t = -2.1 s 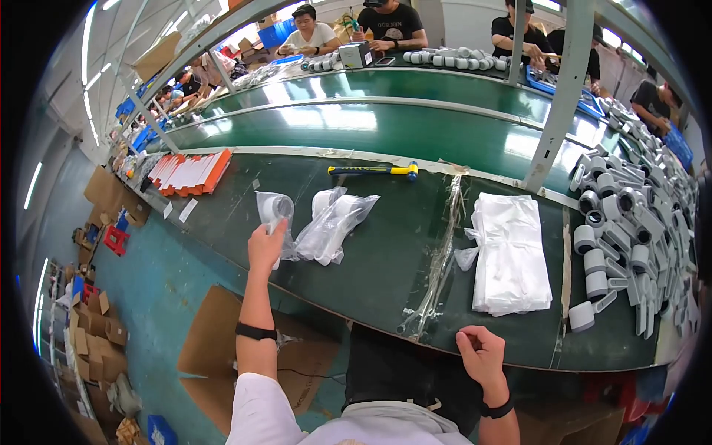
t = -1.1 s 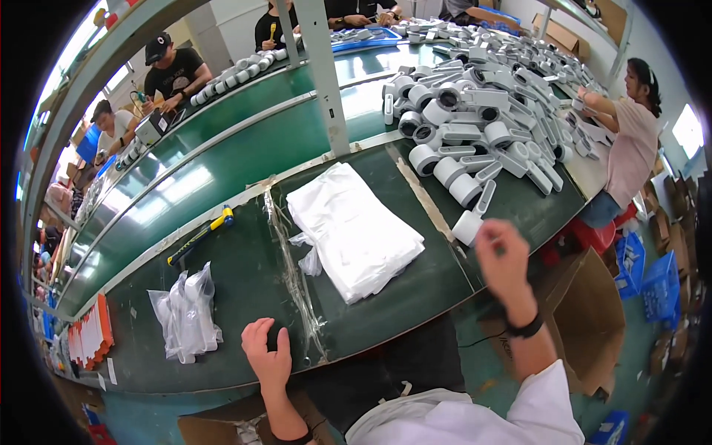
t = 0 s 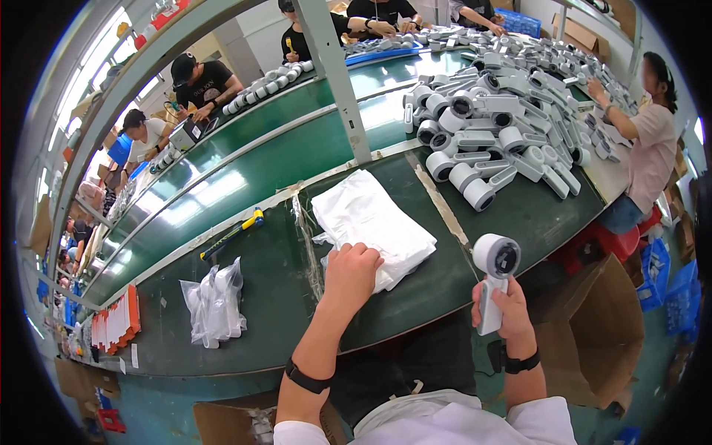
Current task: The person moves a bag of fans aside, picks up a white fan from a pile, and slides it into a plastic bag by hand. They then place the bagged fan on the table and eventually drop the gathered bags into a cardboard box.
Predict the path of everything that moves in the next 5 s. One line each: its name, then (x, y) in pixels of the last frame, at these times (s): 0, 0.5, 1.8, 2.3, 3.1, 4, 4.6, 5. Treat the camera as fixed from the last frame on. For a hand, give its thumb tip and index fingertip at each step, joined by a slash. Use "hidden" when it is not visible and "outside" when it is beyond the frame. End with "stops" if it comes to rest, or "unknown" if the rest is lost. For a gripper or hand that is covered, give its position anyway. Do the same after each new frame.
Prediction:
white handheld fan: (494, 275) (452, 267) (467, 264) (419, 302) (416, 287) (401, 282) (339, 288) (338, 286)
clear plastic bag: hidden (393, 253) (404, 271) (401, 261) (398, 260) (396, 262) (342, 276) (333, 277)
left hand: (378, 262)/(374, 260) (394, 262)/(391, 259) (392, 259)/(394, 258) (395, 266)/(398, 264) (404, 286)/(409, 279) (385, 284)/(381, 267) (327, 280)/(354, 270) (331, 282)/(339, 265)
right hand: (495, 287)/(485, 277) (428, 284)/(440, 268) (445, 288)/(458, 267) (426, 323)/(428, 267) (413, 304)/(425, 266) (413, 278)/(400, 269) (402, 292)/(400, 285) (375, 300)/(377, 299)

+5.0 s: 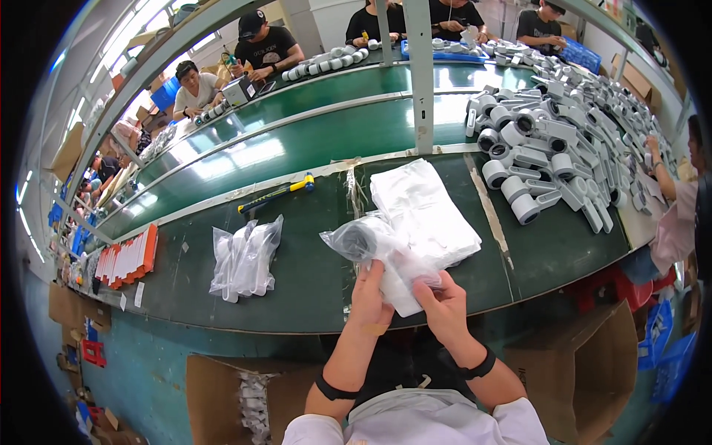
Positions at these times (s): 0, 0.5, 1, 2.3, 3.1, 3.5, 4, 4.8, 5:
white handheld fan: (383, 264) (377, 266) (360, 248) (217, 266) stops
white handheld fan: (533, 206) (533, 206) (533, 206) (533, 206) (527, 222) (538, 247) (504, 274) (483, 229) (483, 233)
clear plastic bag: (380, 254) (386, 263) (371, 251) (217, 266) stops
left hand: (377, 258)/(386, 244) (372, 256)/(393, 244) (371, 268)/(368, 247) (285, 283)/(277, 268) (325, 287)/(321, 277) (427, 265)/(428, 253) (431, 247)/(429, 244) (428, 232)/(428, 231) (434, 236)/(433, 234)
right hand: (417, 284)/(418, 284) (442, 297)/(441, 299) (420, 303)/(435, 276) (418, 311)/(427, 314) (546, 227)/(543, 213) (522, 267)/(528, 249) (486, 293)/(491, 278) (458, 250)/(474, 237) (454, 255)/(468, 245)

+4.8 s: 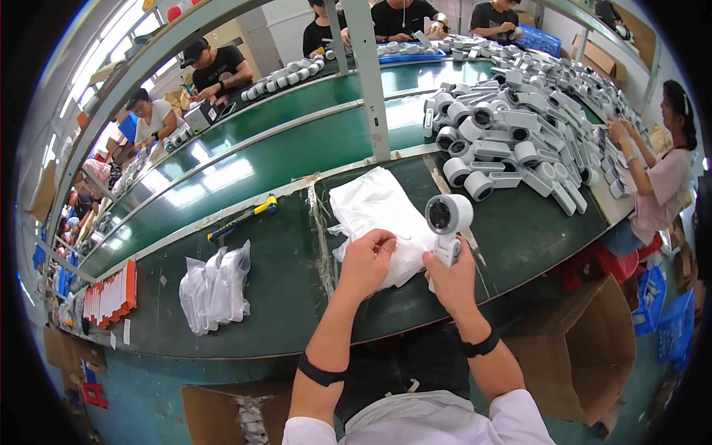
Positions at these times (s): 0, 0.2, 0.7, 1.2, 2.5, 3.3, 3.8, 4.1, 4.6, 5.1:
white handheld fan: (448, 230) (448, 235) (446, 227) (458, 275) (421, 267) (365, 285) (322, 289) (311, 285) (313, 270) (288, 273)
clear plastic bag: (400, 247) (405, 251) (396, 250) (407, 245) (416, 259) (358, 276) (320, 281) (306, 279) (312, 270) (288, 276)
left hand: (392, 240)/(392, 239) (398, 243)/(398, 242) (373, 228)/(378, 226) (401, 240)/(403, 241) (422, 311)/(416, 295) (365, 286)/(371, 280) (320, 284)/(336, 269) (316, 288)/(319, 272) (324, 287)/(329, 270) (301, 292)/(297, 274)
right hand: (425, 254)/(441, 239) (421, 261)/(434, 248) (423, 251)/(440, 234) (445, 299)/(453, 270) (427, 268)/(421, 255) (387, 281)/(373, 281) (386, 307)/(386, 299) (358, 322)/(373, 288) (350, 315)/(355, 305) (341, 325)/(348, 315)

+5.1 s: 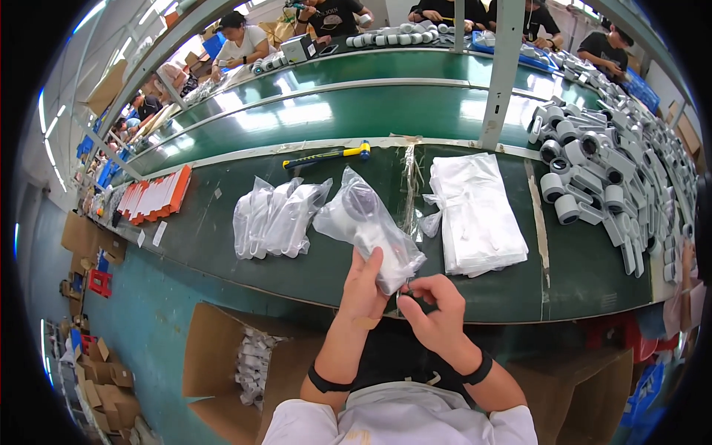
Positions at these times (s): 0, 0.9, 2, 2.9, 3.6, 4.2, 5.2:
white fan in plastic bag: (273, 217) (273, 217) (273, 217) (273, 217) (261, 220) (248, 216) (191, 366)
bunch of bagged fans: (279, 218) (279, 218) (279, 218) (279, 218) (271, 217) (262, 213) (197, 353)
white handheld fan: (250, 220) (250, 220) (250, 220) (250, 220) (241, 217) (232, 222) (185, 374)
white handheld fan: (368, 225) (209, 222) (230, 227) (230, 227) (227, 226) (221, 230) (183, 380)
clear plastic bag: (250, 220) (250, 220) (250, 220) (250, 220) (241, 217) (232, 222) (185, 374)
clear plastic bag: (367, 228) (209, 222) (230, 227) (230, 227) (227, 226) (221, 230) (183, 380)
left hand: (377, 248)/(376, 229) (219, 239)/(207, 234) (288, 245)/(268, 230) (285, 243)/(269, 231) (280, 245)/(262, 232) (272, 239)/(252, 230) (218, 369)/(205, 373)
right hand: (405, 295)/(416, 288) (417, 315)/(421, 315) (415, 316)/(420, 316) (417, 312)/(423, 314) (421, 309)/(426, 311) (422, 308)/(427, 310) (438, 302)/(443, 305)

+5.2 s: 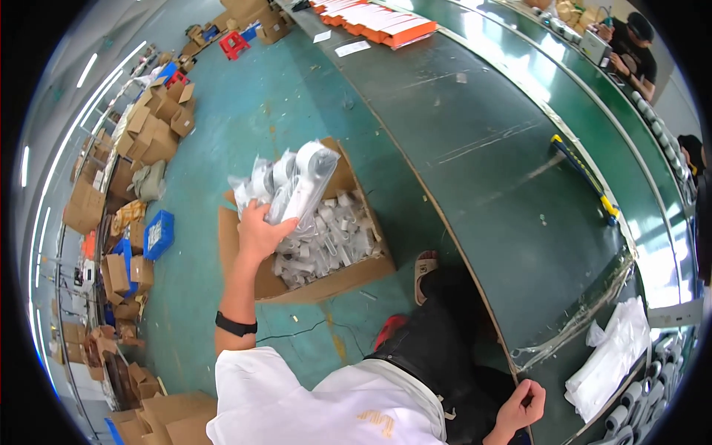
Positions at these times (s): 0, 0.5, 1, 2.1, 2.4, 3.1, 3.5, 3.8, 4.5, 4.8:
white fan in plastic bag: (263, 189) (295, 242) (314, 256) hidden hidden hidden hidden hidden hidden hidden
bunch of bagged fans: (286, 187) (309, 247) (324, 269) hidden hidden hidden hidden hidden hidden hidden
white handheld fan: (250, 195) (285, 237) (302, 251) hidden hidden hidden hidden hidden hidden hidden
white handheld fan: (241, 197) (276, 235) hidden hidden hidden hidden hidden hidden hidden hidden
white handheld fan: (608, 442) (608, 442) (608, 442) (608, 442) (608, 442) outside outside outside (585, 439) (578, 436)
clear plastic bag: (250, 195) (285, 237) (302, 251) hidden hidden hidden hidden hidden hidden hidden
clear plastic bag: (241, 197) (276, 235) hidden hidden hidden hidden hidden hidden hidden hidden
left hand: (294, 223)/(272, 211) (307, 271)/(297, 258) (323, 296)/(318, 284) (527, 258)/(534, 257) (529, 269)/(533, 262) (578, 387)/(587, 384) (582, 379)/(583, 375) (582, 383)/(583, 378) (590, 389)/(587, 390) (586, 395)/(586, 393)
right hand: (527, 381)/(526, 386) (538, 381)/(536, 389) (543, 390)/(542, 398) (526, 429)/(532, 431) outside outside outside/(567, 444) (556, 442)/(565, 434) (572, 419)/(576, 421) (563, 422)/(568, 423)

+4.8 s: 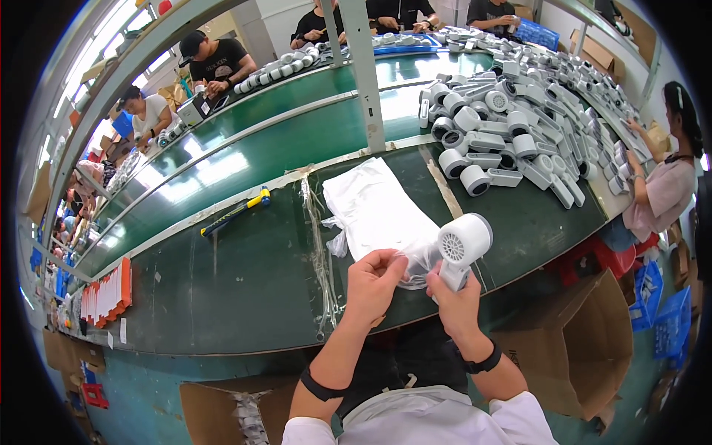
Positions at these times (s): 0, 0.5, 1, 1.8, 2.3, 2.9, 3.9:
white handheld fan: (461, 250) (426, 298) (422, 282) (419, 280) (414, 278) (414, 277) (418, 257)
clear plastic bag: (414, 263) (411, 255) (404, 249) (397, 253) (396, 253) (401, 251) (408, 246)
left hand: (398, 255)/(402, 251) (401, 265)/(403, 258) (390, 267)/(396, 259) (410, 287)/(420, 276) (409, 288)/(418, 278) (407, 276)/(409, 266) (409, 291)/(408, 289)
right hand: (432, 277)/(438, 267) (443, 319)/(450, 261) (438, 302)/(437, 258) (421, 297)/(433, 255) (418, 294)/(430, 248) (416, 296)/(425, 256) (431, 275)/(427, 246)

